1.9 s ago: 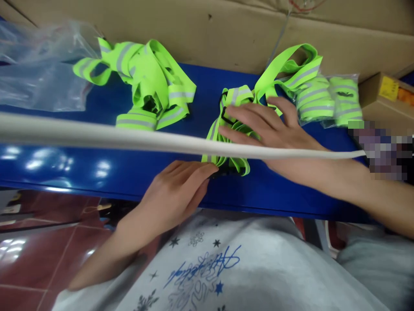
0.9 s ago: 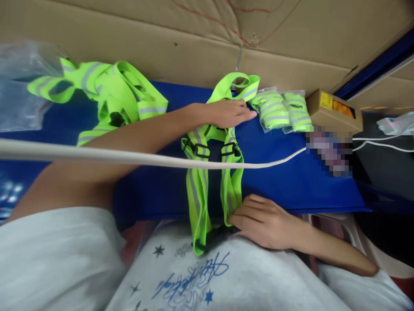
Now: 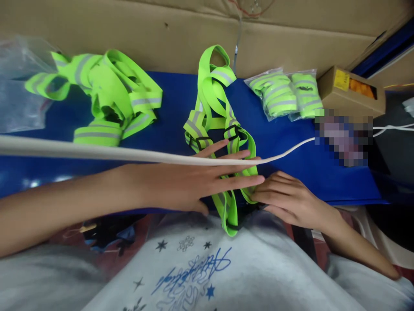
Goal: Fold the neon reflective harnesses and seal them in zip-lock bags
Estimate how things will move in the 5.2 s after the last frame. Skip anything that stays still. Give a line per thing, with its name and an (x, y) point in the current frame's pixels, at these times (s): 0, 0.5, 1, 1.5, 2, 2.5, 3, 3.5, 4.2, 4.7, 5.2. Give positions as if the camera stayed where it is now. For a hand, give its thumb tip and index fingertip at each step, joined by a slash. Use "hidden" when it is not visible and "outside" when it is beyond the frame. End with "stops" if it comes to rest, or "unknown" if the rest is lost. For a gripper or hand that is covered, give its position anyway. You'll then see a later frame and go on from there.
neon reflective harness: (219, 136) (221, 135) (220, 136) (224, 140) (224, 145) (226, 149) (224, 150) (227, 144) (224, 145) (229, 144) (229, 144)
left hand: (211, 205)/(262, 181) (214, 202)/(256, 161) (230, 177)/(257, 178) (229, 219)/(227, 197) (223, 207)/(226, 197) (225, 176)/(219, 176) (228, 207)/(227, 178) (217, 169)/(215, 168) (211, 183)/(210, 161) (215, 150)/(209, 147) (221, 182)/(221, 146)
right hand: (261, 209)/(252, 201) (264, 197)/(257, 191) (262, 197)/(254, 192) (255, 188)/(247, 181) (247, 208)/(243, 185) (246, 174)/(242, 168) (246, 200)/(240, 179) (245, 167)/(236, 163) (236, 185)/(234, 156) (243, 157)/(239, 143) (236, 170)/(235, 144)

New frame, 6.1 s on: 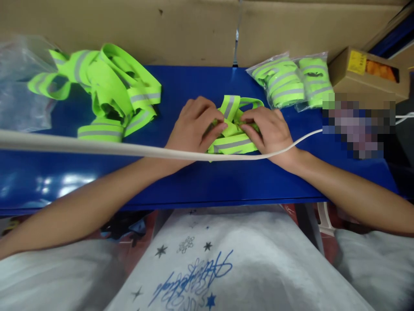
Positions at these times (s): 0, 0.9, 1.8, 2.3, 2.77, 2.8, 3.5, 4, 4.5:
neon reflective harness: (233, 134) (228, 134) (227, 149) (230, 134) (237, 141) (235, 141) (220, 121) (209, 136) (222, 145)
left hand: (226, 123)/(220, 121) (225, 156)/(225, 106) (225, 162)/(228, 127) (221, 154)/(227, 152) (219, 157)/(225, 150) (217, 154)/(223, 142) (201, 125)/(213, 111) (177, 168)/(177, 178) (218, 162)/(237, 138)
right hand: (242, 126)/(237, 125) (236, 164)/(230, 124) (235, 164)/(231, 142) (237, 165)/(232, 123) (251, 154)/(244, 157) (252, 152)/(244, 157) (252, 156)/(241, 158) (247, 180)/(236, 166) (251, 158)/(249, 163)

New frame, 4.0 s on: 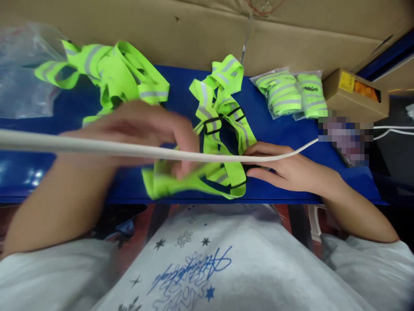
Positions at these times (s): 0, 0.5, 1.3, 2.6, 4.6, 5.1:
neon reflective harness: (217, 134) (224, 145) (215, 127) (240, 115) (206, 124) (217, 128)
left hand: (194, 157)/(187, 169) (219, 162)/(238, 140) (179, 110)/(198, 94) (196, 119)/(197, 117) (208, 114)/(217, 105) (177, 167)/(187, 164)
right hand: (247, 178)/(237, 166) (252, 159)/(249, 163) (250, 150)/(239, 144) (301, 101)/(297, 121) (256, 151)/(243, 154) (248, 190)/(249, 153)

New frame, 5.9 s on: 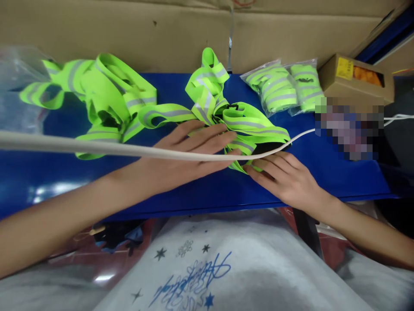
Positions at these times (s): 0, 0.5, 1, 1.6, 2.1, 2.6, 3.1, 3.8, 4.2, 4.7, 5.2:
neon reflective harness: (225, 119) (224, 135) (222, 133) (218, 121) (217, 130) (220, 127) (217, 128) (212, 123) (214, 120) (215, 117) (217, 108)
left hand: (210, 154)/(228, 150) (207, 154)/(204, 159) (218, 169)/(221, 162) (259, 174)/(274, 144) (237, 181)/(253, 169) (234, 178)/(254, 170) (234, 179)/(247, 174) (237, 173)/(236, 154) (234, 166)/(237, 155) (231, 166)/(234, 155) (220, 148)/(230, 141)
right hand: (259, 173)/(247, 169) (263, 174)/(254, 170) (272, 181)/(254, 176) (271, 180)/(254, 176) (283, 160)/(266, 142) (287, 154)/(289, 152) (264, 176)/(257, 151) (250, 175)/(243, 156) (243, 174)/(237, 151) (242, 171)/(237, 150) (251, 153)/(244, 138)

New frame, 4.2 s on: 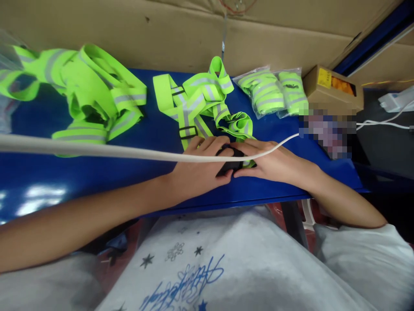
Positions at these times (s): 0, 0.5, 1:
neon reflective harness: (207, 119) (208, 116) (211, 107)
left hand: (227, 165)/(230, 154) (223, 165)/(226, 154) (213, 146)/(222, 140)
right hand: (235, 173)/(229, 150) (234, 169)/(229, 150) (243, 152)/(236, 138)

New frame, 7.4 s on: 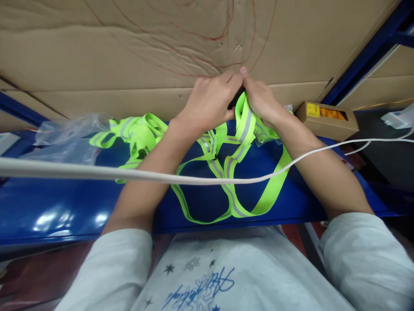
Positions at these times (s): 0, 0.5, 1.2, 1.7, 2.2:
right hand: (238, 66)/(234, 95) (222, 80)/(234, 101) (250, 57)/(247, 75) (246, 68)/(242, 80) (241, 80)/(243, 88)

